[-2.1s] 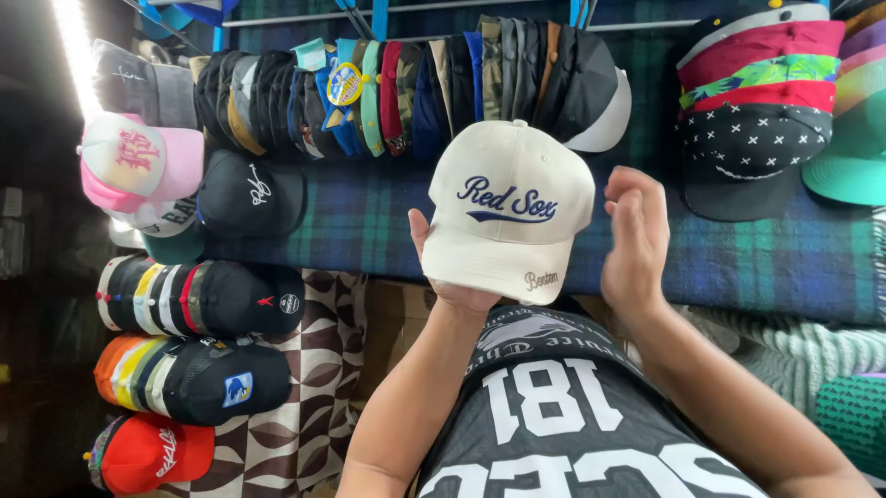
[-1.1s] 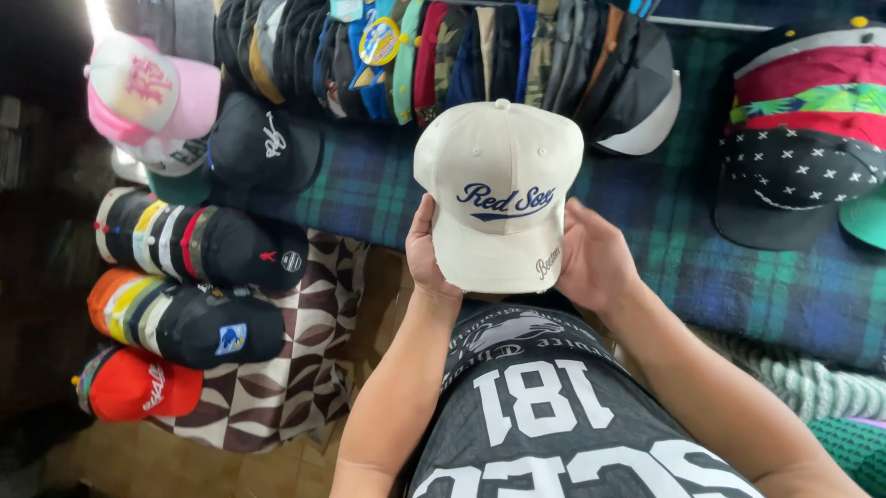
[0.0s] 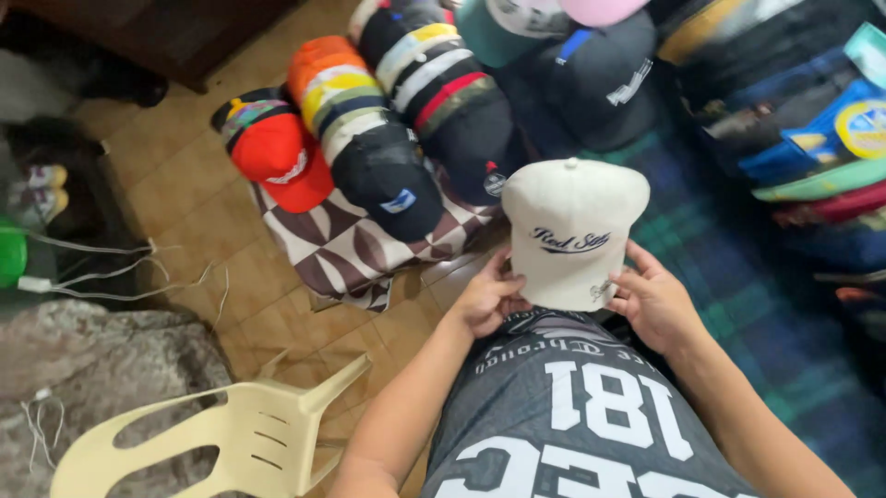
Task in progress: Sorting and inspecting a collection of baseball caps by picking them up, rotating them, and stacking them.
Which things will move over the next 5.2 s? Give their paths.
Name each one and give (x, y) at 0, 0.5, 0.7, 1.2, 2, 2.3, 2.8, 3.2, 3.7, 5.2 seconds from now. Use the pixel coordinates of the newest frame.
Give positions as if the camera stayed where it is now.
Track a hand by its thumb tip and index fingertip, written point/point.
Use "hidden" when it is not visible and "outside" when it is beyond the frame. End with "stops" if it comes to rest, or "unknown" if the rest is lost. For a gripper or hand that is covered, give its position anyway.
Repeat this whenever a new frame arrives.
cream Red Sox cap: (572, 232) (293, 203) (288, 195) (285, 171) stops
black cap with white script and green underbrim: (606, 80) (606, 80) (606, 80) (606, 80) (610, 81) (634, 115) (730, 227) (836, 354) outside outside
left hand: (522, 282)/(516, 251) (319, 248)/(296, 241) (304, 239)/(281, 232) (331, 192)/(307, 194) (387, 261)/(379, 253) (444, 242)/(437, 229) (660, 213)/(662, 219) (788, 346)/(813, 313) (807, 298)/(832, 293) outside
right hand: (609, 274)/(615, 239) (521, 235)/(516, 221) (523, 233)/(518, 221) (525, 231)/(526, 220) (626, 134)/(632, 140) (635, 173)/(651, 171) (702, 307)/(707, 292) (790, 377)/(774, 392) (878, 477)/outside outside

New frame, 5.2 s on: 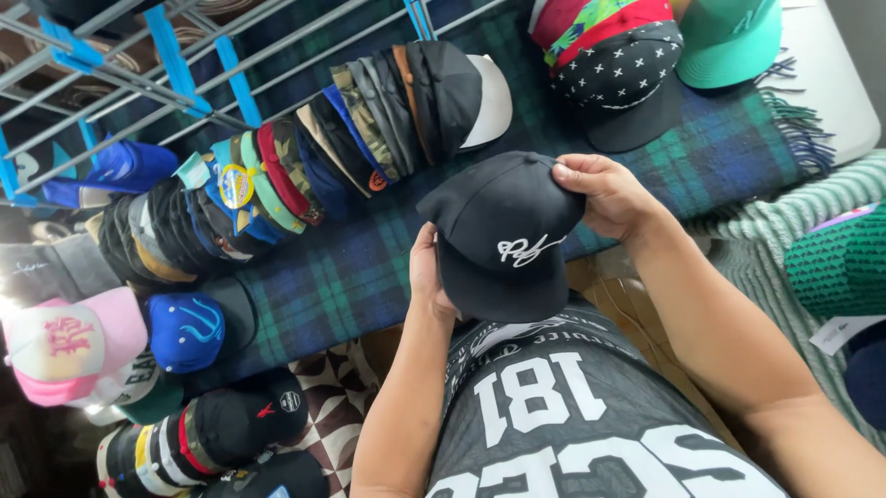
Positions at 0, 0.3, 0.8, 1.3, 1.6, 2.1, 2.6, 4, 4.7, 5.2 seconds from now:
black cap with white script and green underbrim: (503, 232) (537, 233) (612, 173) (627, 101) (617, 107) (630, 114) stops
blue and white trucker cap: (113, 172) (113, 172) (113, 172) (113, 172) (113, 172) (113, 172) (113, 172) (94, 211) (76, 120) (72, 128)
left hand: (427, 217)/(458, 209) (478, 205)/(505, 208) (512, 196)/(530, 199) (426, 286)/(437, 282) (402, 327)/(416, 319) (328, 336)/(343, 327) (168, 291)/(157, 285) (32, 230)/(13, 233) (296, 440)/(292, 422) (252, 431)/(247, 415)
right hand: (555, 174)/(554, 181) (597, 188)/(594, 192) (631, 216)/(635, 213) (610, 134)/(670, 111) (613, 131)/(670, 108) (468, 250)/(470, 241) (411, 298)/(405, 286) (97, 238)/(82, 198) (67, 102)/(84, 90) (59, 97)/(65, 81)

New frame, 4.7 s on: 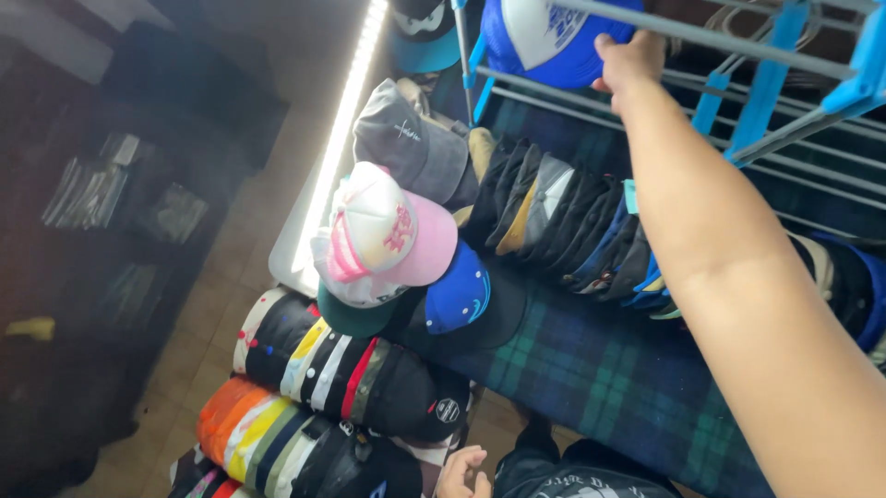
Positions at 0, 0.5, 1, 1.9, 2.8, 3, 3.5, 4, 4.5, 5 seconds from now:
blue and white trucker cap: (556, 39) (554, 45) (556, 53) (560, 63) stops
pink and white trucker cap: (390, 230) (390, 230) (390, 230) (477, 290) (840, 442) outside outside outside outside outside
left hand: (481, 479)/(484, 456) (457, 440)/(460, 418) (460, 410)/(460, 391) (506, 363)/(480, 332) (726, 404)/(730, 396) outside outside/(874, 484) outside outside outside
right hand: (600, 32)/(618, 33) (609, 27)/(626, 17) (623, 11)/(635, 38) (542, 351)/(516, 324) outside outside outside outside/(798, 405) outside/(543, 490) outside

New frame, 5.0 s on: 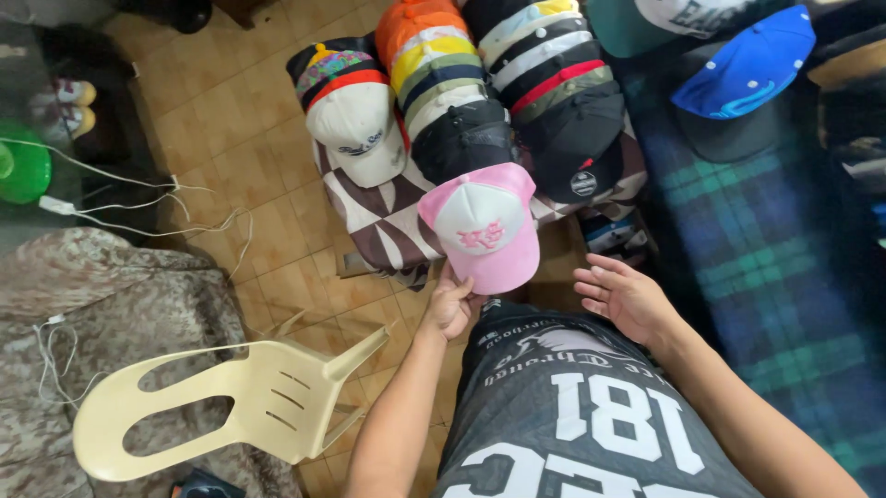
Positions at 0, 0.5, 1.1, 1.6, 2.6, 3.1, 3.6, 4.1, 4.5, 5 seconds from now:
pink and white trucker cap: (480, 225) (362, 159) (365, 147) stops
blue cap with black brim: (741, 80) (741, 80) (741, 80) (742, 92) outside outside outside outside outside outside
left hand: (473, 275)/(457, 251) (366, 202)/(344, 190) (381, 170)/(369, 187) (392, 220)/(378, 218) (885, 322)/outside outside outside outside (811, 471)/(798, 447) (823, 476)/(797, 447)
right hand: (593, 271)/(588, 256) (597, 264)/(596, 254) (615, 244)/(615, 241) (755, 158)/(757, 172) (835, 371)/(839, 389) outside outside outside outside outside

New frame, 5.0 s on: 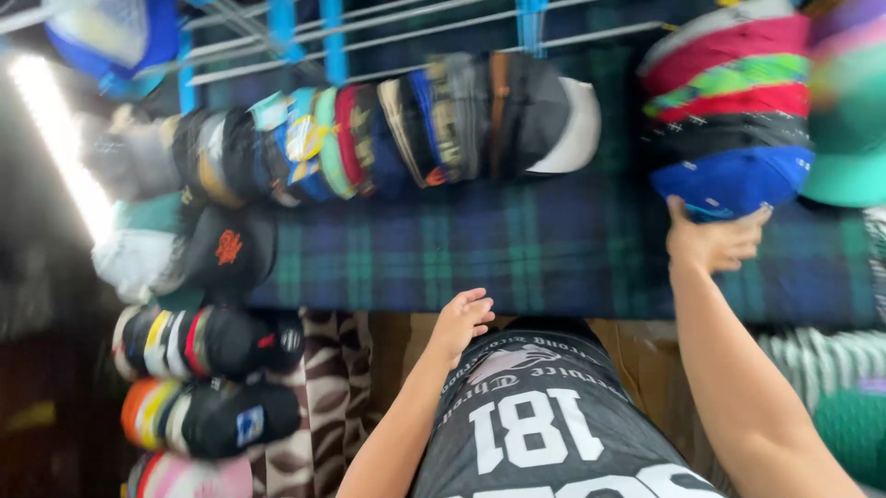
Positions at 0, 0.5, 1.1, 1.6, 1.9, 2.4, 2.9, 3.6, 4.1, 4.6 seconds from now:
blue cap with black brim: (730, 187) (723, 203) stops
black cap with orange lettering: (228, 249) (228, 249) (232, 244) (279, 229) (297, 176) (435, 139) (472, 54) (400, 39) outside hidden
left hand: (486, 303)/(486, 294) (358, 302)/(360, 298) (255, 261)/(279, 261) (349, 283)/(337, 282) (225, 276)/(240, 207) (389, 188)/(396, 145) (356, 105)/(346, 79) outside outside (293, 188)/(286, 180)
right hand: (675, 201)/(771, 214) (624, 238)/(678, 230) (452, 265)/(466, 247) (324, 254)/(326, 234) (365, 199)/(366, 171) (501, 150)/(514, 151) (561, 69)/(575, 77) (525, 40)/outside outside unknown

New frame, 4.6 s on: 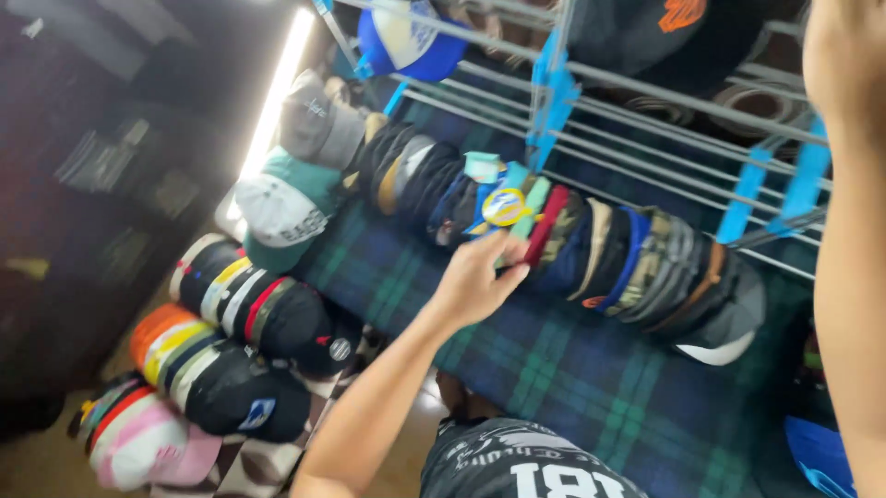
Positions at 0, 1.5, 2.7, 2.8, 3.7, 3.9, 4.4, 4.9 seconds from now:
black cap with grey brim: (727, 311) (727, 311) (729, 314) (724, 314) (792, 348) (833, 369) (799, 403) (605, 337)
left hand: (525, 265)/(522, 255) (426, 228)/(421, 207) (685, 369)/(713, 313) (703, 363)/(703, 314) (715, 321)/(708, 307) (700, 335)/(704, 301) (749, 405)/(741, 360) (566, 345)/(558, 332)

